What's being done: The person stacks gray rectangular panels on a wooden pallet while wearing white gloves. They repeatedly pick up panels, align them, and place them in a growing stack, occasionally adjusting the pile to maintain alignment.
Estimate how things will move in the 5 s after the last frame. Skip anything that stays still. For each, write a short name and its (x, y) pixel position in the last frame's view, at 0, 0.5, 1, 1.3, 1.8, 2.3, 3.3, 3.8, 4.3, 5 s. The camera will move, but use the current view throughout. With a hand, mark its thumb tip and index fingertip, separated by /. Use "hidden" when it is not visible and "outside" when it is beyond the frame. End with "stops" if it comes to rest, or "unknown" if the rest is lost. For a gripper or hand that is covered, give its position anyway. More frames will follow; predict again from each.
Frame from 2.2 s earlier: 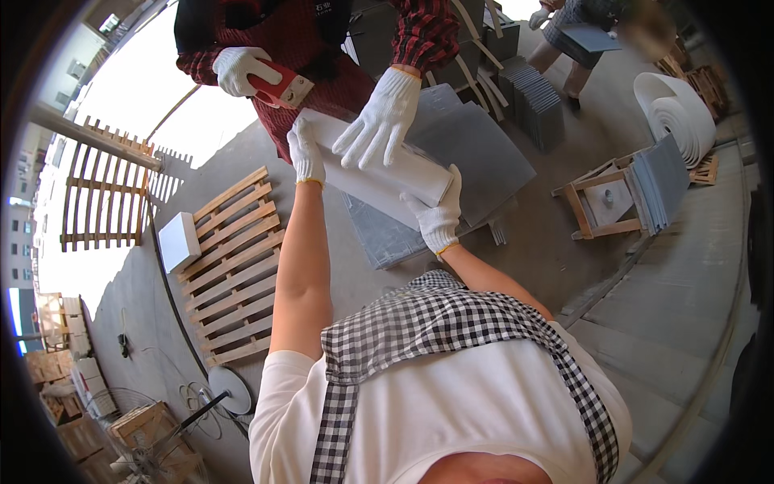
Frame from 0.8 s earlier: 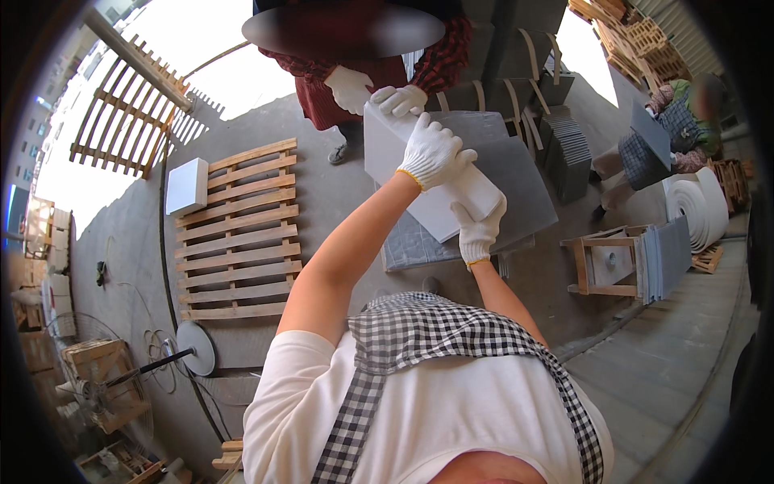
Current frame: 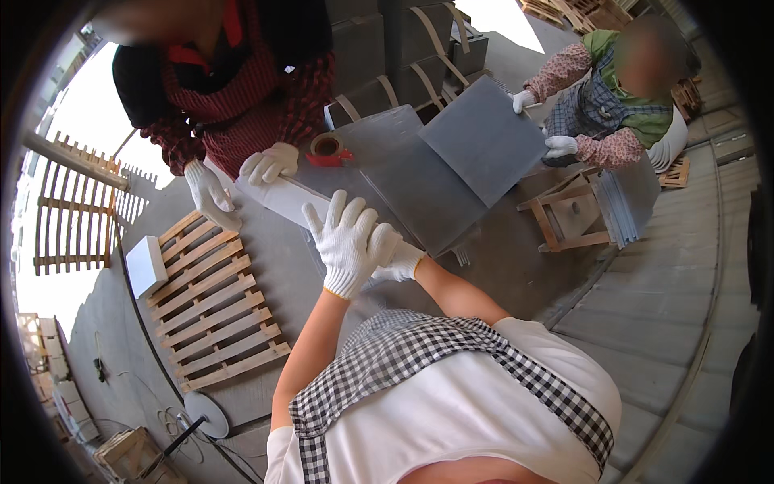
white cardboard box: (302, 208) (326, 254) (319, 296) (316, 294) (275, 293) (195, 276) (147, 245) (149, 266) stops
left hand: (386, 230)/(372, 218) (345, 276)/(329, 271) (323, 340)/(329, 337) (322, 334)/(335, 327) (265, 326)/(282, 326) (181, 299)/(198, 306) (130, 262)/(138, 266) (138, 276)/(142, 282) (149, 283)/(156, 294) (145, 286)/(149, 298)
right hand: (367, 266)/(361, 241) (387, 245)/(371, 252) (383, 252)/(378, 258) (377, 255)/(380, 259) (323, 277)/(330, 289) (254, 271)/(263, 288) (173, 259)/(180, 265) (171, 271)/(182, 275) (164, 260)/(172, 262) (156, 268)/(161, 266)

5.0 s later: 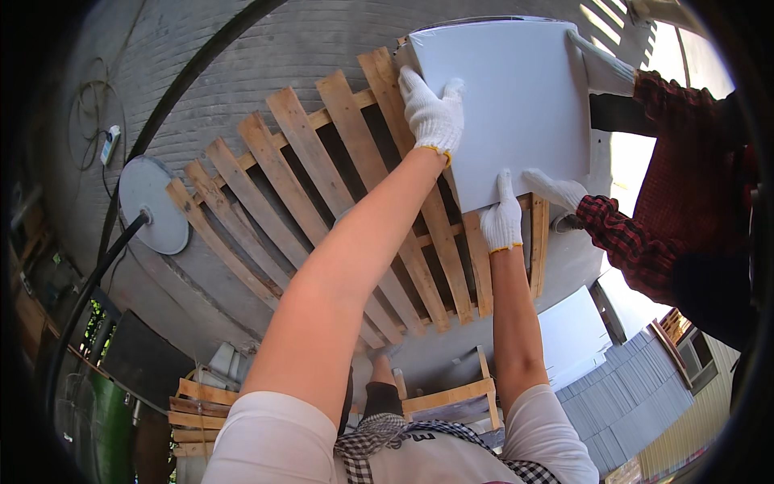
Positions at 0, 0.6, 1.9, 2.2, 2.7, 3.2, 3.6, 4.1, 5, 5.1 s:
white cardboard box: (505, 109) (496, 122) (515, 157) stops
bundle of small gray tiles: hidden hidden hidden hidden (423, 413) (423, 413) (423, 413) (423, 413) (427, 396) (426, 391)
left hand: (456, 82)/(403, 69) (427, 41)/(374, 10) (433, 436)/(429, 429) (414, 438)/(408, 430) (387, 461)/(381, 457) (399, 458)/(396, 452) (408, 466)/(406, 460) (412, 461)/(410, 455) (444, 407)/(453, 403) (446, 402)/(454, 398)
right hand: (504, 169)/(500, 164) (483, 179)/(480, 180) (430, 446)/(438, 447) (429, 443)/(438, 444) (419, 454)/(424, 445) (398, 456)/(400, 449) (399, 455)/(397, 449) (413, 453)/(411, 446) (410, 413)/(401, 406) (412, 412)/(405, 405)

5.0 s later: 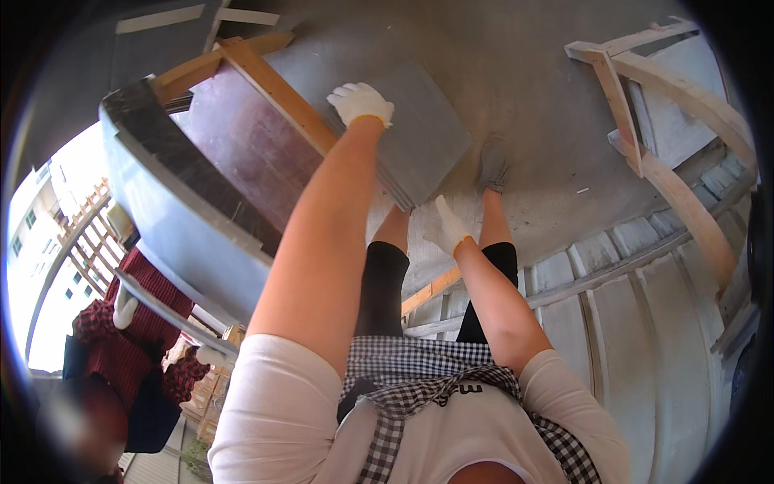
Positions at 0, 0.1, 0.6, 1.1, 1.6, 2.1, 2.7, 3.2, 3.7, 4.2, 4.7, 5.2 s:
bundle of small gray tiles: (414, 136) (411, 136) (400, 137) (460, 129) (533, 140) (578, 131) (609, 120) (581, 114) stops
wooden work table with gray top: (193, 194) (193, 194) (193, 194) (193, 194) (193, 194) (193, 194) (193, 194) (193, 194) (193, 194) (193, 194) (193, 194) (211, 217)
left hand: (386, 106)/(356, 94) (376, 103)/(347, 95) (375, 105)/(349, 105) (456, 73)/(429, 68) (541, 69)/(519, 63) (570, 72)/(555, 72) (621, 50)/(601, 61) (535, 142)/(531, 156) (320, 331)/(330, 321) (251, 333)/(266, 331) (268, 318)/(272, 297) (262, 309)/(261, 291)
right hand: (440, 196)/(433, 207) (439, 191)/(423, 200) (431, 178)/(415, 183) (502, 168)/(483, 172) (573, 170)/(550, 175) (598, 167)/(584, 173) (639, 188)/(617, 172) (612, 174)/(590, 168) (488, 32)/(450, 48) (233, 113)/(273, 83) (183, 70)/(222, 39) (130, 67)/(173, 61)

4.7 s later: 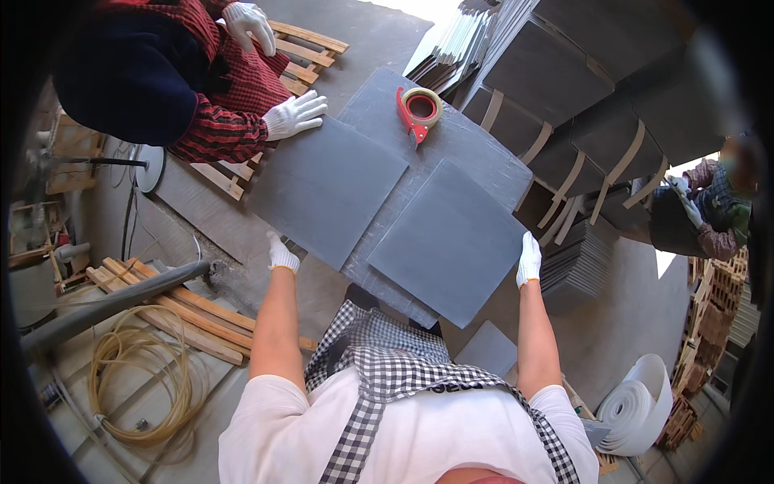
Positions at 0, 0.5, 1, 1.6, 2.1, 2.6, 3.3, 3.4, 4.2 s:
wooden work table with gray top: (411, 194) (408, 197) (395, 197) (391, 196) (398, 196) (401, 198) (394, 193) stops
left hand: (269, 231)/(290, 228) (275, 220)/(291, 214) (282, 221)/(292, 222) (279, 235)/(288, 232) (270, 261)/(281, 256) (282, 279)/(295, 275) (273, 268)/(284, 270) (267, 265)/(279, 267) (274, 227)/(276, 232)
right hand: (528, 233)/(526, 234) (538, 173)/(519, 182) (543, 173)/(525, 177) (527, 157)/(504, 159) (509, 143)/(486, 149) (506, 125)/(484, 136) (512, 126)/(523, 123) (511, 137)/(522, 132) (391, 312)/(401, 302)

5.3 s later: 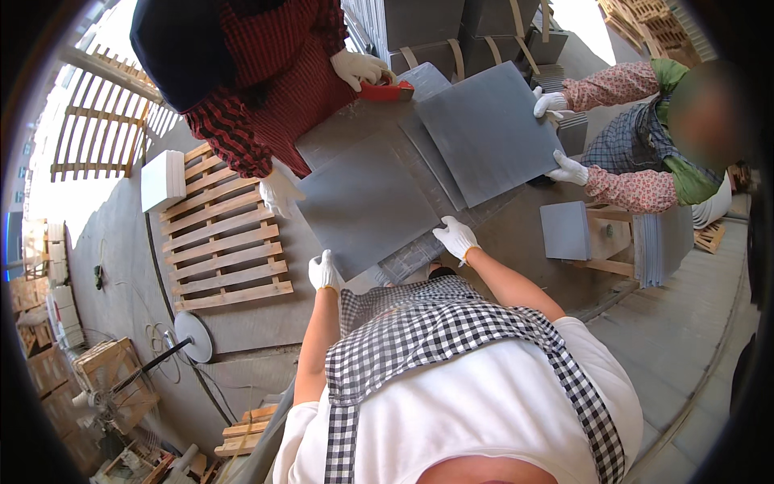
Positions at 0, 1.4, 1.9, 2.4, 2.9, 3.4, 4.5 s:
large gray square panel: (490, 133) (472, 157) (466, 157) (475, 149) (484, 135) (484, 139) (477, 137)
left hand: (329, 250)/(325, 256) (443, 210)/(426, 203) (451, 203)/(429, 209) (452, 194)/(432, 209) (469, 179)/(457, 202) (467, 138)/(444, 128) (444, 129)/(426, 125)
right hand: (437, 232)/(447, 222) (520, 200)/(527, 194) (527, 173)/(519, 177) (528, 155)/(523, 168) (542, 144)/(536, 151) (538, 149)/(548, 163) (523, 161)/(519, 155)

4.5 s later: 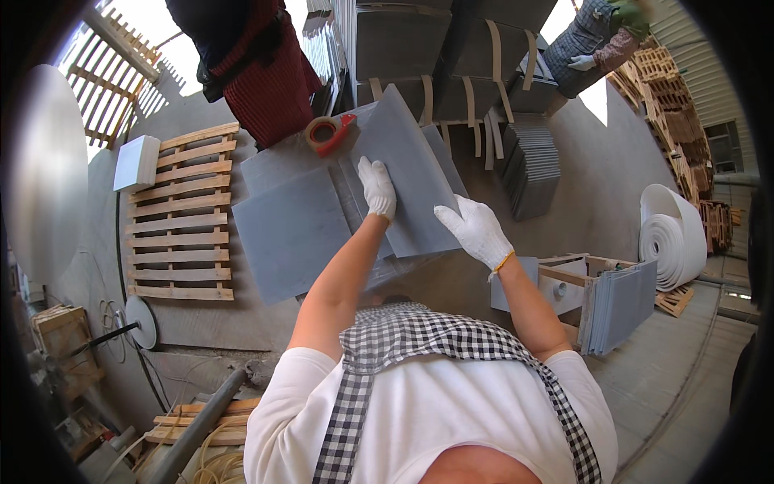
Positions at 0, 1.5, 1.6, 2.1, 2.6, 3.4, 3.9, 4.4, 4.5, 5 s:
large gray square panel: (408, 175) (371, 175) (369, 175) (374, 178) (366, 179) (362, 196) (399, 211) (415, 208) (405, 216) (379, 214)
left hand: (377, 163)/(363, 157) (412, 185)/(375, 193) (408, 184)/(372, 191) (406, 191)/(375, 199) (395, 199)/(371, 202) (366, 221)/(359, 217) (334, 243)/(341, 232) (324, 228)/(309, 216) (318, 236)/(303, 214) (325, 246)/(325, 250)
right hand: (438, 209)/(441, 200) (400, 230)/(390, 237) (399, 229)/(388, 238) (399, 240)/(400, 251) (394, 239)/(389, 248) (399, 199)/(390, 204) (486, 198)/(473, 197) (462, 215)/(460, 212) (449, 217)/(446, 215) (422, 208)/(421, 209)

